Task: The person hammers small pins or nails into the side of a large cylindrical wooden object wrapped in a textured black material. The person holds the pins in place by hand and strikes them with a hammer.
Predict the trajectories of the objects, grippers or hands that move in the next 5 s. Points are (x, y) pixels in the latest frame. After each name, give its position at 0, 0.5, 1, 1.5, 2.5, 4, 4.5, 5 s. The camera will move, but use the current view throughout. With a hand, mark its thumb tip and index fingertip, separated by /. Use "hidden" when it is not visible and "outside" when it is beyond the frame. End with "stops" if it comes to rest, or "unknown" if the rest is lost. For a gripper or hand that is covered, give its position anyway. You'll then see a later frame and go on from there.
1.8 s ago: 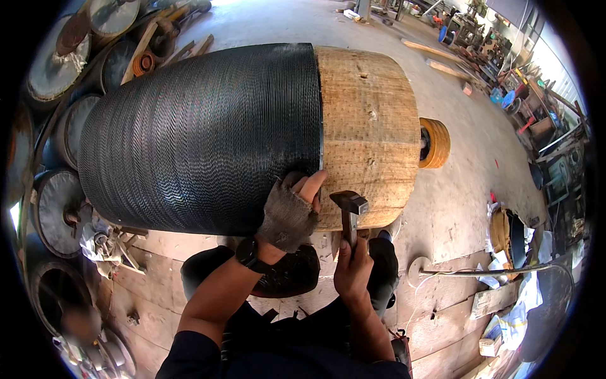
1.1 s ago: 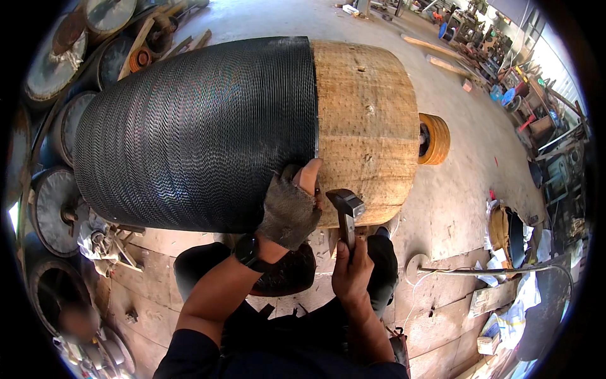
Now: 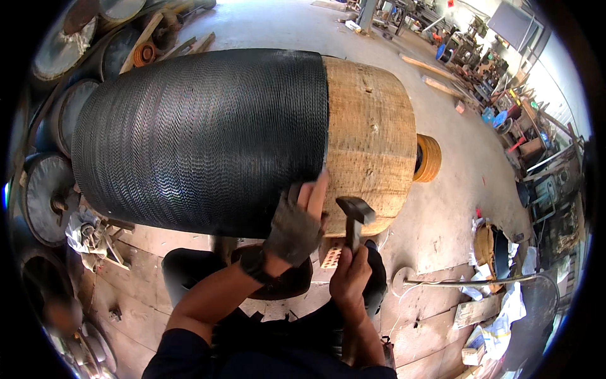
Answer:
metal hammer with wooden handle: (354, 222) (343, 220) (354, 234) (377, 259) (365, 247) (338, 223) (343, 220) (382, 252)
left hand: (324, 213)/(323, 173) (299, 278)/(296, 272) (295, 277)/(294, 268) (297, 277)/(296, 270) (272, 169)/(286, 152) (319, 206)/(329, 175) (321, 209)/(324, 174) (298, 276)/(297, 269)
right hand: (344, 247)/(348, 250) (339, 246)/(344, 246) (338, 254)/(339, 260) (345, 258)/(346, 255) (343, 256)/(346, 253) (331, 251)/(336, 251) (337, 250)/(344, 246) (352, 263)/(350, 259)

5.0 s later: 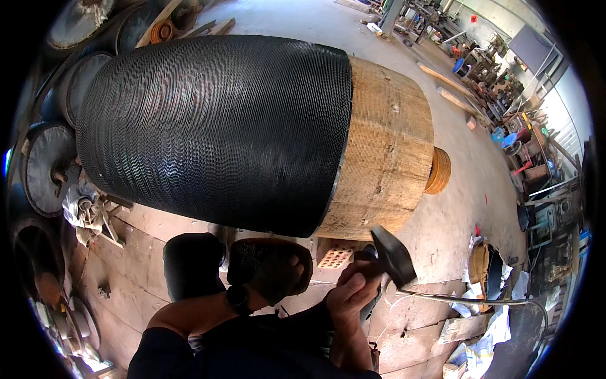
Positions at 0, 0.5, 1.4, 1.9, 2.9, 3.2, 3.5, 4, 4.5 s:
metal hammer with wooden handle: (385, 261) (347, 224) (365, 235) (348, 230) (352, 219) (364, 243) (343, 230) (350, 226) (355, 226)
left hand: (296, 275)/(295, 268) (294, 274)/(291, 267) (300, 272)/(300, 255) (296, 169)/(308, 152) (292, 154)/(306, 138) (281, 138)/(302, 120) (300, 184)/(321, 171) (325, 203)/(342, 184) (338, 208)/(350, 178)
right hand: (354, 268)/(352, 264) (336, 249)/(343, 255) (349, 251)/(352, 250) (339, 254)/(342, 256) (339, 245)/(344, 248) (346, 248)/(348, 247) (333, 256)/(338, 253) (336, 251)/(339, 253) (342, 248)/(348, 245)

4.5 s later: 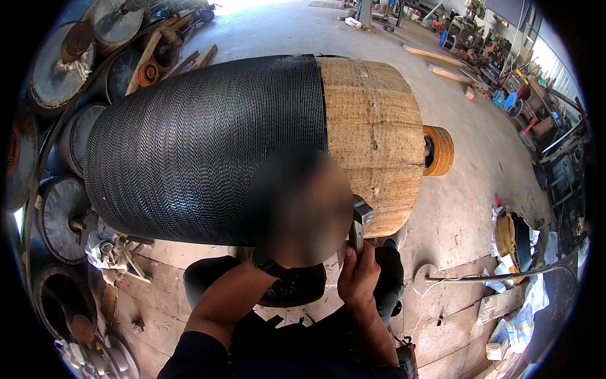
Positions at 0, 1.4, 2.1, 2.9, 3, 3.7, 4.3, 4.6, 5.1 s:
metal hammer with wooden handle: (359, 224) (354, 216) (352, 217) (374, 226) (383, 234) (354, 227) (346, 214) (350, 214) (390, 268)
left hand: (335, 209)/(337, 177) (317, 283)/(314, 280) (317, 276)/(321, 260) (270, 172)/(278, 156) (268, 173)/(277, 157) (316, 203)/(324, 187) (328, 197)/(327, 164) (328, 207)/(326, 171) (315, 286)/(318, 280)

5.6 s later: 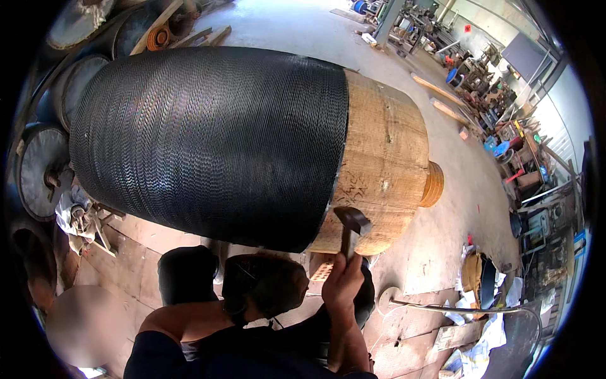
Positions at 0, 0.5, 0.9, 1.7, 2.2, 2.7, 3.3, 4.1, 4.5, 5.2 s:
metal hammer with wooden handle: (350, 231) (390, 289) (375, 260) (342, 240) (339, 237) (343, 230) (349, 240) (343, 232) (343, 231) (342, 237)
left hand: (293, 286)/(299, 279) (288, 192)/(309, 177) (290, 180)/(303, 164) (314, 215)/(325, 202) (322, 214)/(331, 189) (324, 223)/(330, 191) (291, 294)/(298, 287) (293, 292)/(303, 285) (301, 254)/(309, 243) (275, 155)/(290, 139)
right hand: (344, 254)/(345, 254) (351, 269)/(349, 268) (346, 259)/(348, 258) (332, 264)/(337, 268) (329, 263)/(336, 262) (339, 259)/(344, 257) (339, 262)/(340, 264) (337, 258)/(340, 261) (338, 258)/(344, 257) (333, 261)/(339, 260)

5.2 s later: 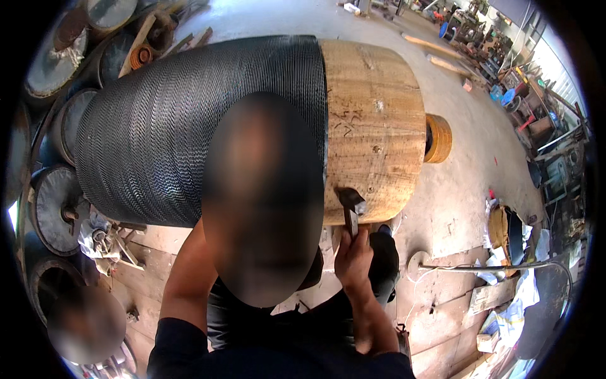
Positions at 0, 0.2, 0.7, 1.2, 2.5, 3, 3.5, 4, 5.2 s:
metal hammer with wooden handle: (351, 210) (345, 214) (347, 210) (352, 207) (402, 242) (352, 196) (355, 209) (366, 207) (348, 213)
left hand: (264, 141)/(274, 123) (294, 173)/(300, 153) (319, 190)/(323, 176) (328, 189)/(329, 159) (315, 269)/(315, 261) (314, 270)/(311, 264) (315, 267)/(318, 259) (283, 156)/(290, 136) (315, 190)/(324, 168)
right hand: (345, 236)/(352, 235) (342, 240)/(348, 243) (342, 237)/(347, 240) (345, 234)/(353, 230) (360, 242)/(358, 242) (353, 229)/(355, 232) (351, 235)/(355, 232) (349, 226)/(353, 227) (341, 242)/(346, 240)

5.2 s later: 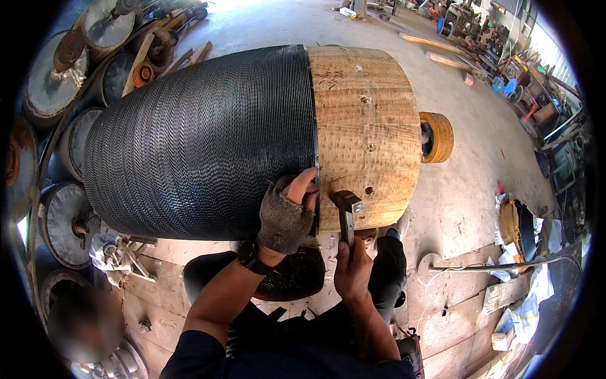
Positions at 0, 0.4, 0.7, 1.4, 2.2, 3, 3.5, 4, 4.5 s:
metal hammer with wooden handle: (347, 215) (349, 212) (349, 211) (389, 233) (352, 201) (359, 211) (384, 231) (358, 204) (348, 215)
left hand: (309, 193)/(315, 170) (321, 194)/(322, 164) (322, 194)/(319, 161) (317, 274)/(319, 265) (317, 273)/(319, 263) (319, 271)/(320, 258) (297, 226)/(298, 209) (276, 175)/(281, 160) (295, 198)/(302, 182)
right hand: (341, 245)/(347, 243) (343, 244)/(350, 239) (344, 243)/(354, 236) (353, 241)/(357, 239) (353, 232)/(357, 234) (354, 238)/(357, 243) (353, 238)/(359, 237) (351, 234)/(356, 236) (345, 242)/(351, 244)

